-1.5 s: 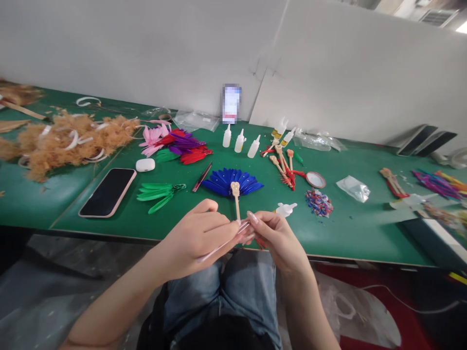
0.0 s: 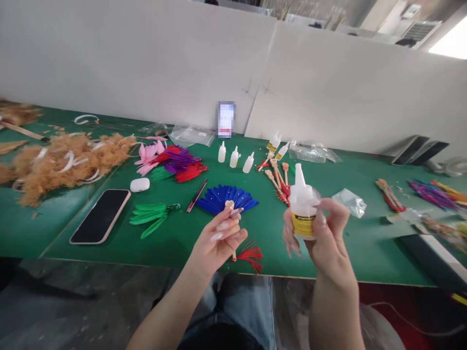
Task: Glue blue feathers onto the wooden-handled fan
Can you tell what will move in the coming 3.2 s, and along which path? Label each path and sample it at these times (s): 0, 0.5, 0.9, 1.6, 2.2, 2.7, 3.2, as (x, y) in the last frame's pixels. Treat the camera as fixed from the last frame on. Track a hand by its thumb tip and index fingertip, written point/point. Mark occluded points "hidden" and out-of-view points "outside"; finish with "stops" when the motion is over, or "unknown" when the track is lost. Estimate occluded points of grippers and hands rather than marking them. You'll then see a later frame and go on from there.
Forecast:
pink tweezers: (233, 215) (234, 210) (235, 211) (242, 201) (249, 196) (244, 199) (243, 201)
large glue bottle with yellow label: (303, 207) (339, 202) (369, 192) (331, 127) (394, 119) (368, 123) (345, 126)
left hand: (232, 209)/(230, 213) (231, 205)/(229, 213) (233, 205)/(233, 214) (241, 196)/(240, 204) (243, 190)/(249, 201) (240, 193)/(244, 203) (238, 197)/(238, 206)
right hand: (314, 219)/(313, 208) (336, 255)/(337, 176) (394, 206)/(321, 159) unknown

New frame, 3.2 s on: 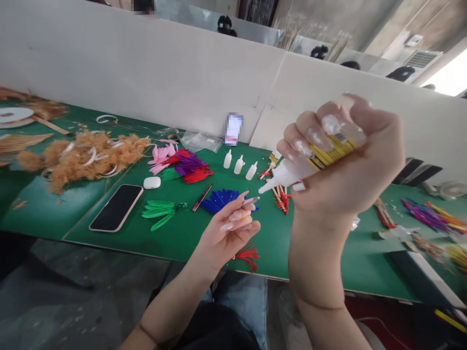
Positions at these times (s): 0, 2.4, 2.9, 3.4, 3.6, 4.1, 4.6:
pink tweezers: (247, 202) (250, 210) (250, 211) (236, 207) (246, 183) (265, 175) (267, 174)
large glue bottle with yellow label: (317, 157) hidden hidden (353, 189) (325, 194) (305, 200) (302, 195)
left hand: (243, 199)/(244, 205) (244, 205)/(244, 213) (245, 204)/(245, 217) (244, 200)/(243, 214) (266, 180)/(262, 200) (282, 177)/(273, 192) (290, 178)/(285, 188)

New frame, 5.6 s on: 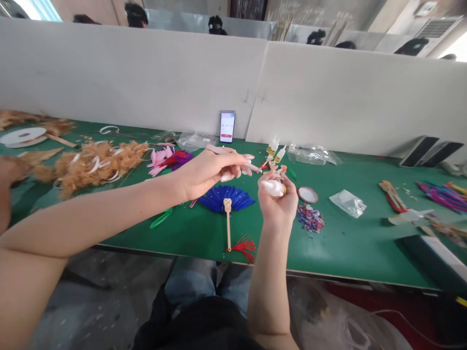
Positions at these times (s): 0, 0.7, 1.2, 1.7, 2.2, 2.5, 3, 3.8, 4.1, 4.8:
pink tweezers: (235, 158) (211, 179) (201, 191) (201, 194) (200, 194) (200, 193) (200, 194) hidden hidden hidden
large glue bottle with yellow label: (274, 188) (300, 205) (284, 223) (283, 223) (283, 222) (283, 222) (283, 223) (278, 222) stops
left hand: (252, 159)/(246, 169) (226, 183)/(217, 190) (213, 196)/(204, 201) (210, 199)/(201, 205) stops
right hand: (282, 175)/(286, 172) (311, 214)/(295, 208) (273, 222)/(283, 219) (273, 223)/(281, 219) (274, 223)/(281, 219) (274, 223)/(282, 219) (272, 224)/(281, 222) (200, 224)/(206, 209) (204, 219)/(208, 207) (203, 218)/(208, 206)

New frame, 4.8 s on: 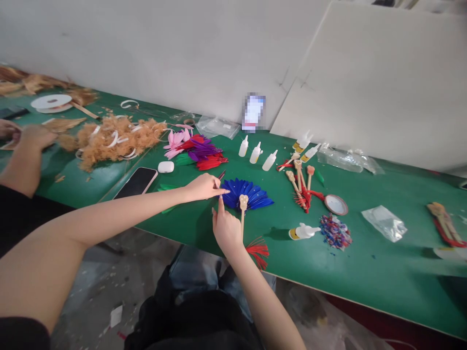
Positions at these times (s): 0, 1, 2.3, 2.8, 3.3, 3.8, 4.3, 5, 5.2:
right hand: (216, 211)/(222, 199) (220, 213)/(222, 200) (220, 212)/(222, 198) (221, 212)/(222, 198) (220, 212)/(222, 198) (223, 210)/(224, 199) (228, 200)/(227, 194) (224, 198)/(225, 195) (225, 197)/(225, 195)

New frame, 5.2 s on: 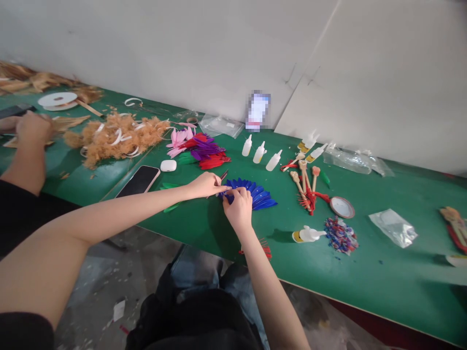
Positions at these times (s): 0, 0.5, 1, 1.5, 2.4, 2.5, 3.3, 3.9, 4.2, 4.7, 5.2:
left hand: (231, 189)/(216, 195) (231, 189)/(215, 195) (231, 188)/(215, 195) (232, 189)/(215, 194) (211, 181)/(221, 178) (207, 192)/(220, 184) (213, 207)/(224, 199) stops
right hand: (227, 197)/(228, 195) (227, 198)/(227, 196) (227, 198)/(227, 195) (228, 198)/(227, 195) (233, 201)/(227, 194) (235, 200)/(226, 195) (236, 199)/(225, 197) stops

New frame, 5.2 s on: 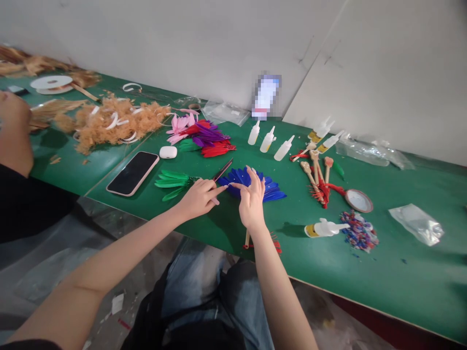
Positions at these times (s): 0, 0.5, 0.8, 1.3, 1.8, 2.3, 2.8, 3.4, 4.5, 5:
left hand: (216, 196)/(227, 189) (214, 195)/(227, 188) (214, 195)/(226, 189) (213, 196)/(228, 188) (215, 196)/(229, 188) (215, 196)/(229, 189) (215, 197)/(228, 189) (214, 195)/(225, 189) (215, 186)/(220, 184) (225, 184)/(217, 174)

